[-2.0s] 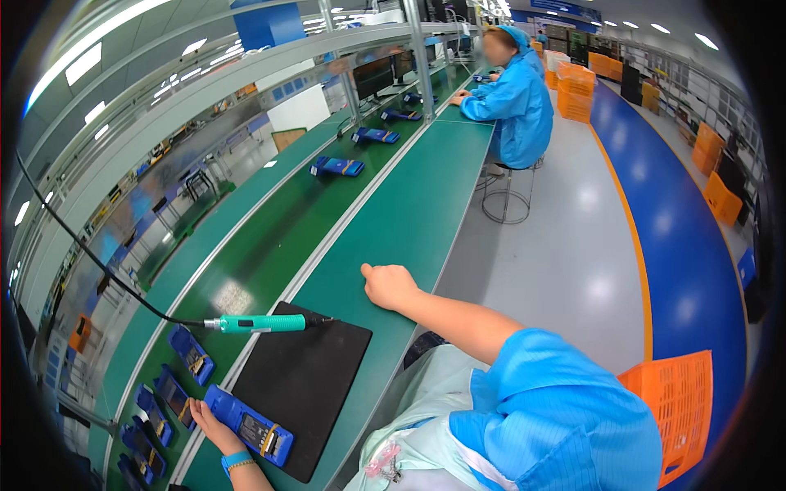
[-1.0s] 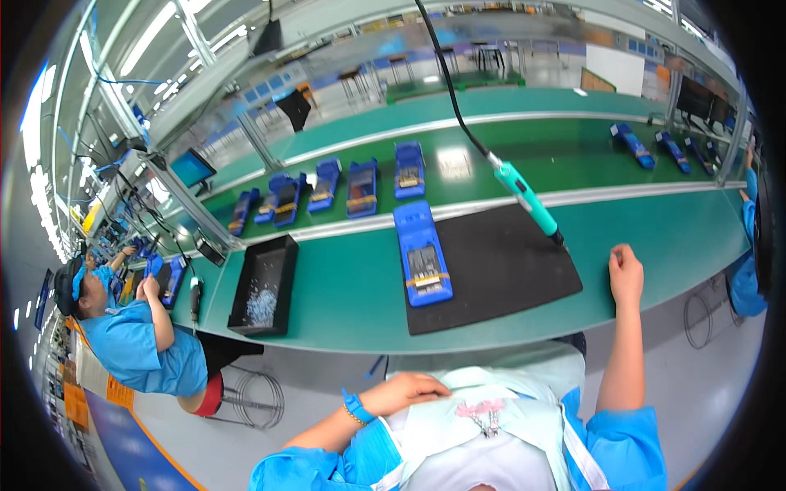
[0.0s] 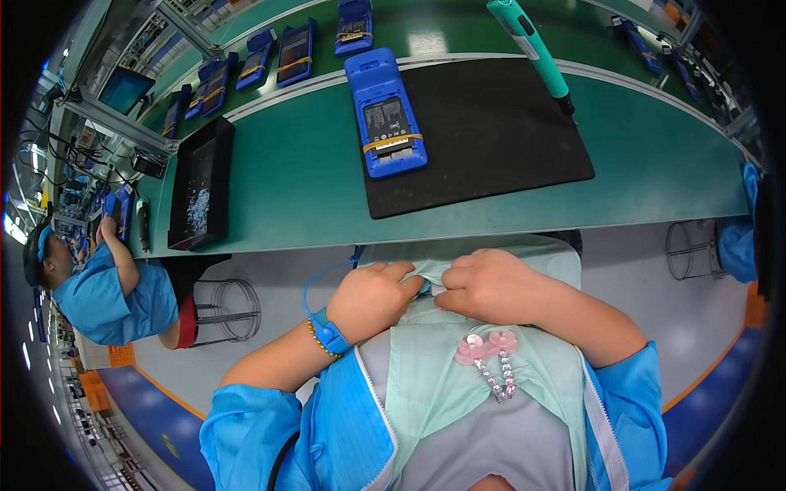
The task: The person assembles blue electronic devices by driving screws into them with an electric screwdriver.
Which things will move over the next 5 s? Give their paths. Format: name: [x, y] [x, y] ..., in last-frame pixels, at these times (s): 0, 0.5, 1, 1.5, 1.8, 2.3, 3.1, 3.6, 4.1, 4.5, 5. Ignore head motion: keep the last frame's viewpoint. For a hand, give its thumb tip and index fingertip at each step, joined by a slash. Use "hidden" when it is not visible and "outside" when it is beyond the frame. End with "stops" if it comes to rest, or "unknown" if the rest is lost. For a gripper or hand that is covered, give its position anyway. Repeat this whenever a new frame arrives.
left hand: [405, 299]/[414, 285] [407, 305]/[423, 271] [422, 302]/[421, 277] [423, 303]/[415, 272] [422, 303]/[410, 266] [421, 301]/[420, 271] [422, 302]/[425, 272] [421, 303]/[425, 272] [426, 301]/[430, 263] [435, 301]/[430, 267] [444, 304]/[438, 249]
right hand: [459, 309]/[453, 303] [442, 301]/[443, 302] [446, 292]/[445, 291] [437, 296]/[437, 296] [431, 296]/[431, 295] [445, 298]/[442, 297] [446, 298]/[442, 295] [446, 295]/[445, 294] [447, 291]/[441, 278] [447, 296]/[439, 275] [445, 298]/[441, 273]

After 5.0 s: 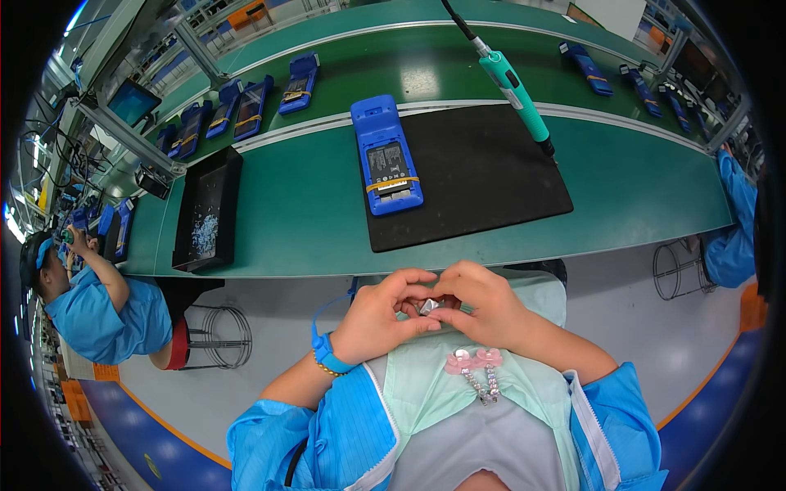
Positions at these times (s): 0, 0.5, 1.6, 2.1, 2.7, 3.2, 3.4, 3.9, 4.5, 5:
small white foil wrapper: [429, 307] [428, 310] [431, 294] [435, 302] [497, 463] hidden hidden hidden [508, 481] [545, 352]
left hand: [437, 323]/[431, 275] [438, 329]/[427, 278] [425, 302]/[429, 286] [416, 294]/[429, 287] [446, 461]/[474, 448] [482, 484]/[498, 480] outside/[511, 485] [471, 484]/[502, 488] outside [458, 337]/[479, 308]
right hand: [438, 319]/[435, 296] [438, 314]/[432, 302] [449, 300]/[439, 294] [456, 313]/[451, 307] [513, 446]/[511, 452] outside outside outside/[557, 481] outside/[567, 476] [558, 356]/[546, 349]

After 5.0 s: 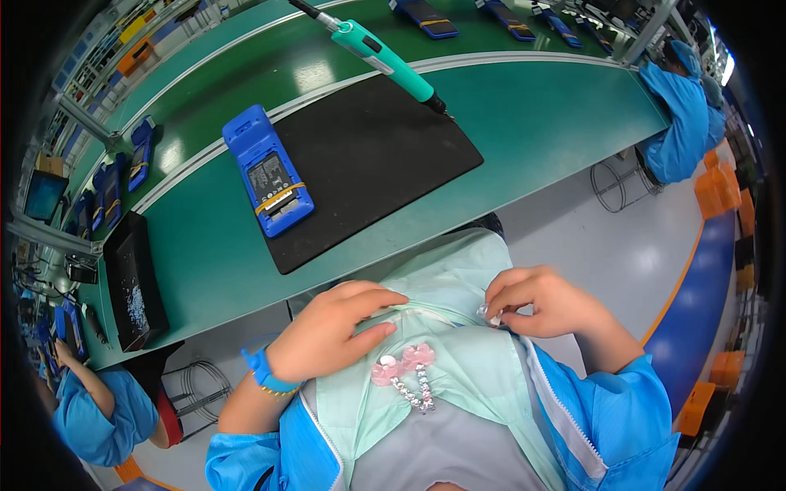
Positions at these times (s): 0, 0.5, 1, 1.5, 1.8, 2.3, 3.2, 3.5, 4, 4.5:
blue handheld device: [424, 16] [424, 16] [424, 16] [424, 16] [424, 16] [424, 16] [424, 16] [424, 16] [340, 13] outside
left hand: [391, 333]/[402, 298] [441, 298]/[441, 294] [455, 293]/[457, 289] [463, 319]/[493, 284] [472, 314]/[488, 292] [472, 283]/[474, 276] [288, 416]/[325, 381] unknown
right hand: [507, 316]/[491, 315] [482, 332]/[471, 331] [474, 311]/[475, 309] [497, 329]/[493, 321] [501, 344]/[487, 334] [468, 304]/[466, 299] [486, 183]/[472, 173] [410, 49]/[429, 26] [385, 46]/[410, 16] [486, 26]/[487, 22]

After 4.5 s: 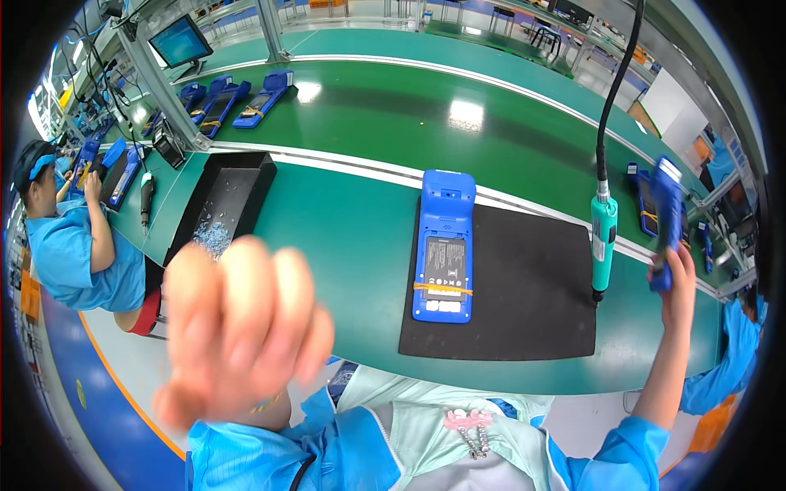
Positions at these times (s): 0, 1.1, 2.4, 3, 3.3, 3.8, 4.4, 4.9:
blue handheld device: [445, 248] [460, 252] [444, 255] [459, 252] [470, 252] [457, 252] [456, 252] [442, 248]
blue handheld device: [666, 221] [509, 254] [513, 260] stops
blue handheld device: [643, 200] [643, 200] [626, 189] [667, 326] [559, 350] [571, 282] [546, 268] [535, 256]
left hand: [167, 425]/[197, 342] [463, 180]/[458, 169] [438, 181]/[437, 169] [469, 179]/[464, 167] [475, 178]/[470, 166] [463, 177]/[459, 169] [475, 197]/[460, 167] [455, 193]/[449, 163]
right hand: [672, 250]/[671, 239] [527, 272]/[517, 260] [619, 211]/[638, 209] [657, 389]/[647, 344] [596, 381]/[547, 375] [588, 304]/[558, 294] [553, 283]/[571, 265] [530, 286]/[546, 282]

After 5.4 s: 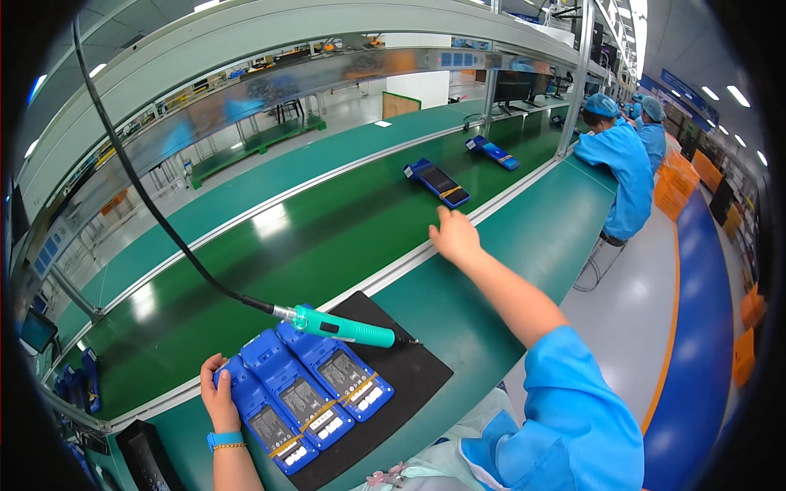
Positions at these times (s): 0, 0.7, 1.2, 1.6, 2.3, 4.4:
teal electric screwdriver: [344, 328] [344, 328] [344, 328] [341, 326] [153, 440] [410, 228]
blue handheld device: [437, 183] [418, 187] [467, 297] [484, 340] [371, 340] [364, 325]
left hand: [224, 372]/[220, 357] [214, 374]/[214, 358] [332, 358]/[284, 323] [368, 313]/[355, 310] [182, 405]/[140, 354] [438, 407]/[429, 364]
right hand: [432, 230]/[442, 209] [432, 208]/[452, 181] [510, 305]/[472, 306] [513, 352]/[474, 339] [400, 339]/[382, 316] [439, 222]/[393, 244]

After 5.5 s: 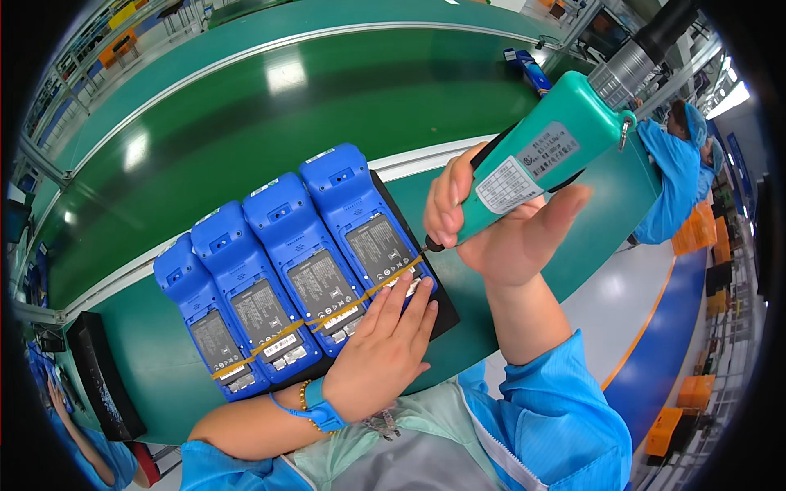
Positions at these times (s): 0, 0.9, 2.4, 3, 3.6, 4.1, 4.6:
teal electric screwdriver: [534, 160] [530, 180] [463, 193] [450, 206] [474, 202] [579, 187] [603, 228]
right hand: [607, 194]/[461, 192] [596, 221]/[443, 209] [520, 203]/[394, 226] [513, 226]/[397, 225] [540, 223]/[414, 231] [634, 208]/[493, 244] [665, 245]/[528, 257]

